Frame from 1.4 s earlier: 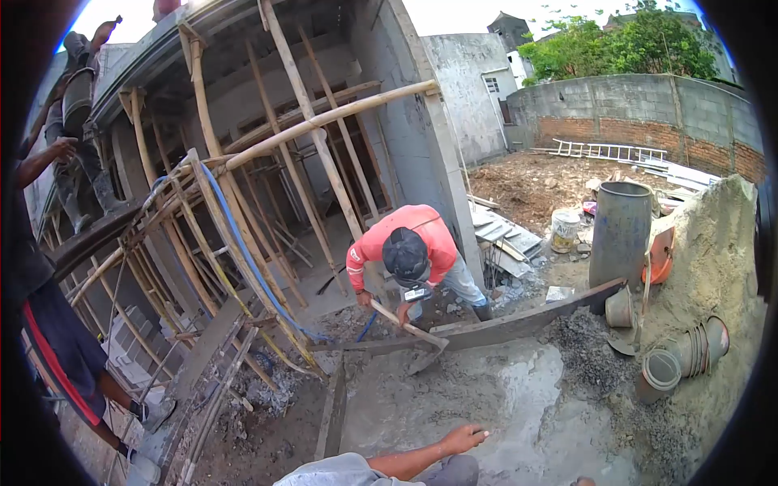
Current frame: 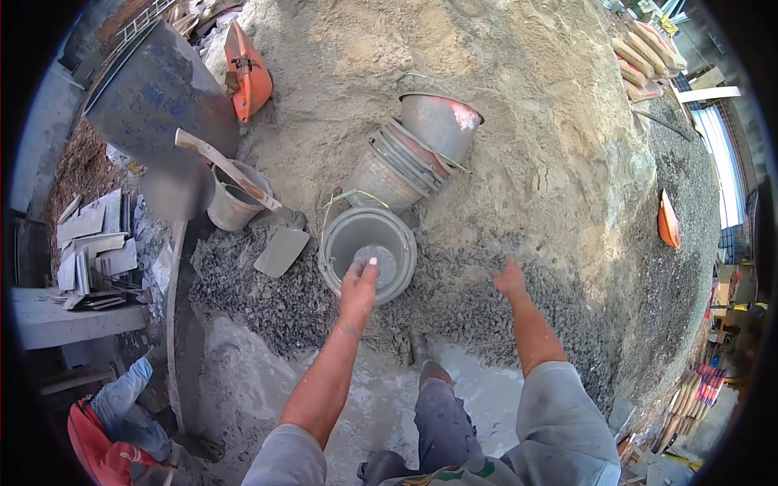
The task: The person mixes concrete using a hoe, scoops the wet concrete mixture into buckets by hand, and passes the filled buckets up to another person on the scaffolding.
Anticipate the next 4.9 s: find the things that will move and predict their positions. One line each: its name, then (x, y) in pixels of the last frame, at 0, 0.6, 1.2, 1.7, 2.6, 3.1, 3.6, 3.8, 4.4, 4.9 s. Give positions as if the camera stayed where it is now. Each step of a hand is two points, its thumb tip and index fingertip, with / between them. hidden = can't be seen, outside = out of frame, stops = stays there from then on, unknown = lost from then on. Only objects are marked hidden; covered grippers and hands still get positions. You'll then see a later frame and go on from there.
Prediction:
stack of nested cement-stained buckets: (413, 156) (413, 169) (497, 308) (479, 418) (463, 414) stops
grey bucket with wire handle: (366, 252) (366, 252) (366, 252) (366, 252) (381, 191) (381, 240) (374, 376) (365, 402) outside outside
cement-stained orange bucket: (368, 265) (368, 265) (368, 265) (368, 265) (385, 217) (392, 250) (393, 378) (385, 392) (359, 410) (360, 431)
left hand: (371, 261)/(371, 260) (411, 171)/(387, 171) (514, 309)/(490, 293) (493, 429)/(484, 417) (296, 389)/(297, 387) (280, 364)/(282, 362) (369, 382)/(370, 388) (375, 427)/(381, 429) outside outside
right hand: (493, 272)/(512, 258) (445, 155)/(451, 151) (554, 352)/(554, 337) (509, 451)/(507, 445) (400, 239)/(409, 219) (378, 285)/(375, 273) (398, 404)/(390, 391) (408, 416)/(404, 399) (337, 469)/(344, 455) outside

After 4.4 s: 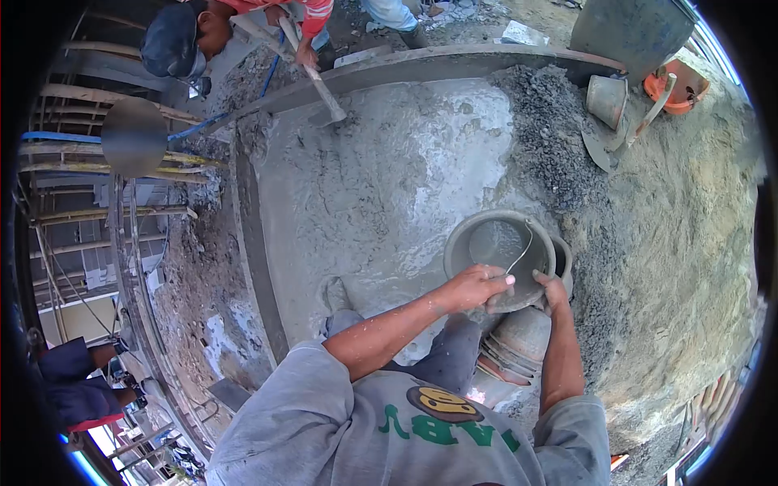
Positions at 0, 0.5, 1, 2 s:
grey bucket with wire handle: (498, 259) (350, 255) (315, 240) (275, 226)
cement-stained orange bucket: (550, 265) (513, 273) stops
left hand: (514, 280)/(507, 294) (255, 270)/(265, 275) (235, 261)/(244, 261) (192, 249)/(200, 252)
right hand: (534, 272)/(532, 271) (321, 282)/(331, 275) (287, 258)/(301, 256) (303, 294)/(327, 287)

